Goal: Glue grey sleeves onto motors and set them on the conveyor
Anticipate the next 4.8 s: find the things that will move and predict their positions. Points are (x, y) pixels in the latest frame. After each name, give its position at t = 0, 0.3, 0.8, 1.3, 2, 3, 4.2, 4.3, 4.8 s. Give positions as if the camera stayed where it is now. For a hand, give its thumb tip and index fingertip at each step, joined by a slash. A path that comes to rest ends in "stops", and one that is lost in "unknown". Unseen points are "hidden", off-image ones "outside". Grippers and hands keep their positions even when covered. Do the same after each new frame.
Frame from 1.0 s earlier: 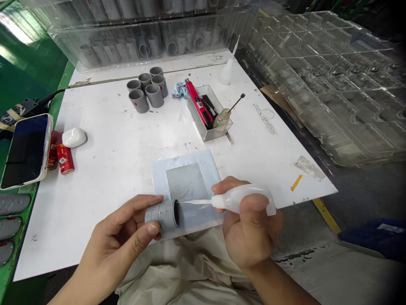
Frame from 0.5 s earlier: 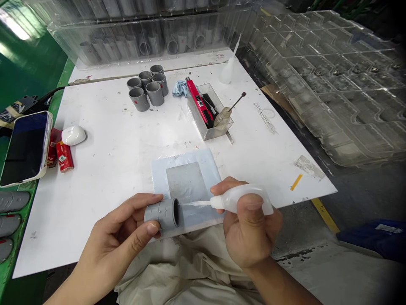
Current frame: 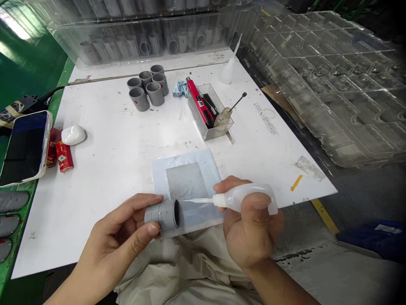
white glue bottle: (246, 198) (243, 197) (241, 197) (240, 200) (254, 198) (238, 197) (237, 199) (237, 200) (247, 196)
left hand: (161, 217)/(159, 198) (160, 218)/(159, 200) (161, 219)/(161, 200) (160, 219)/(161, 200) (162, 221)/(154, 199) (161, 219)/(158, 204) (157, 224)/(159, 211) (157, 224)/(158, 210) (154, 220)/(156, 215)
right hand: (256, 193)/(223, 195) (248, 191)/(219, 194) (244, 187)/(217, 194) (240, 189)/(214, 200) (256, 182)/(226, 192) (243, 191)/(218, 187) (239, 191)/(216, 194) (239, 192)/(215, 196) (261, 182)/(224, 192)

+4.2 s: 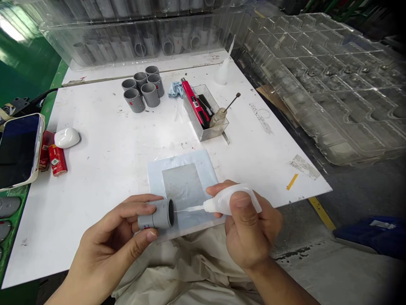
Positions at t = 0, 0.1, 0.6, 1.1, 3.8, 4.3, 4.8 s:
white glue bottle: (232, 200) (233, 201) (243, 197) (225, 197) (241, 105) stops
small round metal motor: hidden hidden hidden hidden hidden (361, 119) (257, 176)
right hand: (234, 192)/(211, 195) (234, 193)/(210, 198) (256, 182)/(220, 193) (226, 185)/(202, 196) outside (366, 121)/(365, 123) (278, 174)/(266, 164)

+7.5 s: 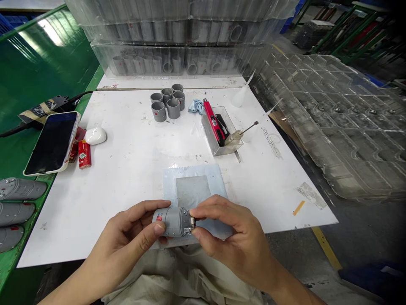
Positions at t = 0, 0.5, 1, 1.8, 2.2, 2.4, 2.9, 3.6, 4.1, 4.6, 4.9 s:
grey plastic sleeve: (169, 222) (171, 208) (184, 206) (187, 207) (189, 204) (188, 203) (188, 202) (192, 213) (194, 215) (195, 218) (197, 221)
small round metal motor: (188, 222) (190, 206) (189, 206) (188, 207) (188, 205) (187, 205) (187, 203) (191, 211) (192, 212) (194, 216) hidden
thin metal applicator rod: (249, 128) (249, 128) (249, 128) (246, 127) (229, 158) (209, 195) (201, 195) (277, 127) (249, 123) (234, 225) (211, 214)
left hand: (168, 217)/(170, 205) (173, 210)/(159, 190) (189, 213)/(191, 191) (187, 216)/(192, 193) (188, 216)/(192, 190) (189, 214)/(191, 189) (189, 213)/(190, 187) (190, 222)/(196, 196) (189, 223)/(197, 198) (188, 225)/(202, 201) (190, 227)/(205, 205)
right hand: (196, 229)/(190, 217) (192, 242)/(188, 204) (202, 238)/(193, 213) (251, 122)/(250, 129) unknown

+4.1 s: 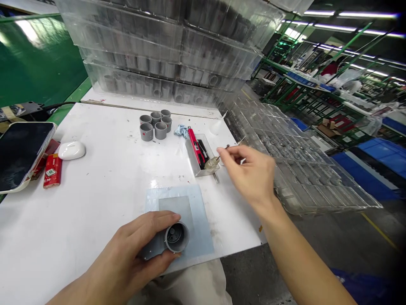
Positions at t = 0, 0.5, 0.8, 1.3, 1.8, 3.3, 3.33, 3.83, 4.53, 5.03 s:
grey plastic sleeve: (175, 238) (177, 241) (178, 243) (179, 249) (176, 246) outside outside outside outside outside
thin metal applicator rod: (223, 152) (212, 244) (192, 235) (193, 238) (257, 187) (220, 152) stops
grey plastic sleeve: (147, 131) (147, 131) (147, 131) (147, 131) (147, 131) (147, 131) (147, 131) (147, 131) (147, 131) (148, 181)
left hand: (169, 248)/(179, 219) (169, 250)/(184, 222) (170, 252)/(187, 227) (168, 253)/(187, 232) (167, 256)/(184, 227) outside outside outside (140, 157)/(141, 147) (153, 174)/(143, 161)
right hand: (220, 150)/(223, 156) (218, 236)/(225, 239) (191, 231)/(195, 237) (190, 235)/(194, 244) (267, 176)/(269, 191) unknown

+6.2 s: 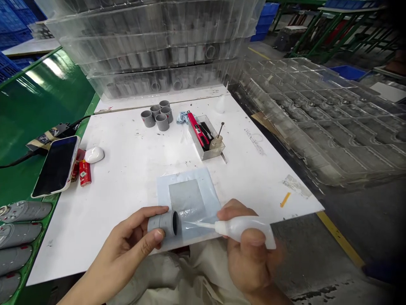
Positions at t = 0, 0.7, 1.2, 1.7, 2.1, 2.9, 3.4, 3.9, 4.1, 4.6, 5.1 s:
white glue bottle: (246, 230) (231, 222) (235, 221) (230, 217) (227, 216) (228, 218) (230, 211) (226, 209) stops
left hand: (164, 224)/(166, 210) (166, 228)/(166, 213) (166, 229)/(166, 212) (167, 228)/(165, 208) (167, 228)/(165, 208) (167, 228)/(166, 209) (165, 232)/(161, 224) (166, 233)/(166, 215) (165, 233)/(165, 215) (166, 231)/(166, 216) (169, 237)/(166, 213)
right hand: (252, 228)/(218, 218) (231, 218)/(206, 217) (236, 219)/(214, 217) (225, 212)/(210, 208) (222, 211)/(208, 208) (226, 214)/(209, 213) (231, 203)/(212, 207) (227, 201)/(207, 205) (226, 200)/(207, 205) (223, 203)/(206, 209) (229, 204)/(210, 213)

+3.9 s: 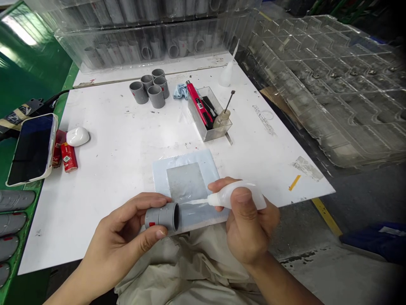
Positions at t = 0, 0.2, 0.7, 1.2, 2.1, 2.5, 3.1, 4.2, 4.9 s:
left hand: (165, 221)/(164, 202) (164, 222)/(164, 202) (165, 220)/(165, 203) (168, 225)/(164, 200) (163, 222)/(152, 217) (163, 222)/(152, 219) (162, 222)/(151, 218) (167, 221)/(159, 198) (164, 223)/(156, 208)
right hand: (237, 186)/(212, 191) (236, 186)/(212, 191) (232, 189)/(210, 195) (240, 189)/(216, 200) (238, 183)/(210, 188) (236, 181)/(210, 187) (235, 183)/(209, 192) (247, 182)/(221, 191) (238, 176)/(213, 187)

